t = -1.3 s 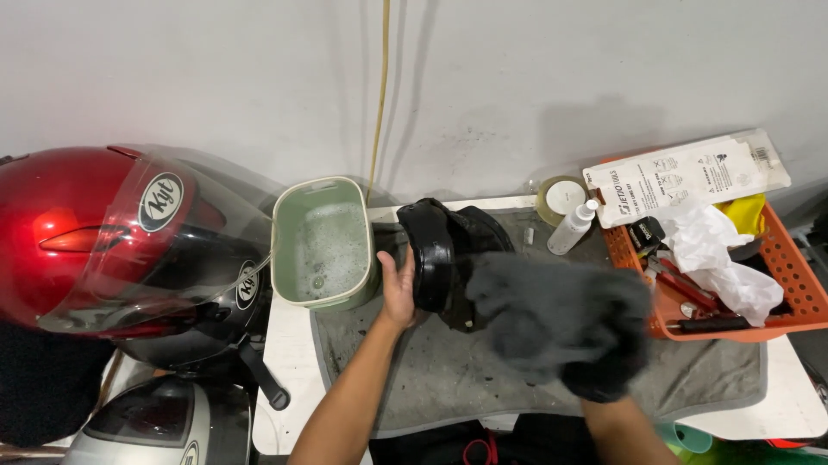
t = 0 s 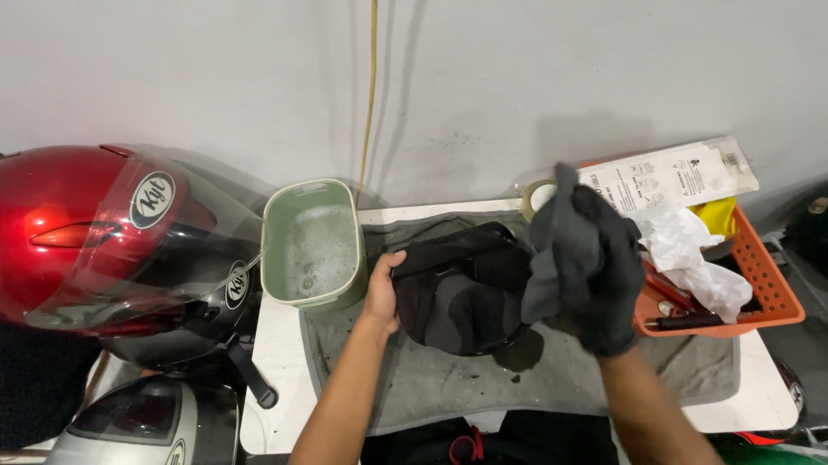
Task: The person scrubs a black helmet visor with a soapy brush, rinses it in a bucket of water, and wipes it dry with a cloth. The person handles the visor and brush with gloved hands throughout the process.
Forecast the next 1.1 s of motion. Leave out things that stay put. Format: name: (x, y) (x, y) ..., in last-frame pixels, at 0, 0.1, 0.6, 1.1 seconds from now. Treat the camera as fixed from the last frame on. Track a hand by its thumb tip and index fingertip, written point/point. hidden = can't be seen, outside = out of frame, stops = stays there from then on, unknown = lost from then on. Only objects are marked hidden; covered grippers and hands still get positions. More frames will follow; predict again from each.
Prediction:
black helmet liner padding: (461, 291) (457, 291) (442, 310) (465, 312)
dark gray cloth: (558, 252) (546, 263) (495, 270) (531, 264)
left hand: (403, 256)/(429, 258) (408, 254)/(436, 259) (417, 275)/(439, 274) (412, 288)/(437, 286)
right hand: (550, 238)/(570, 192) (519, 257)/(534, 209) (472, 295)/(465, 242) (521, 238)/(523, 210)

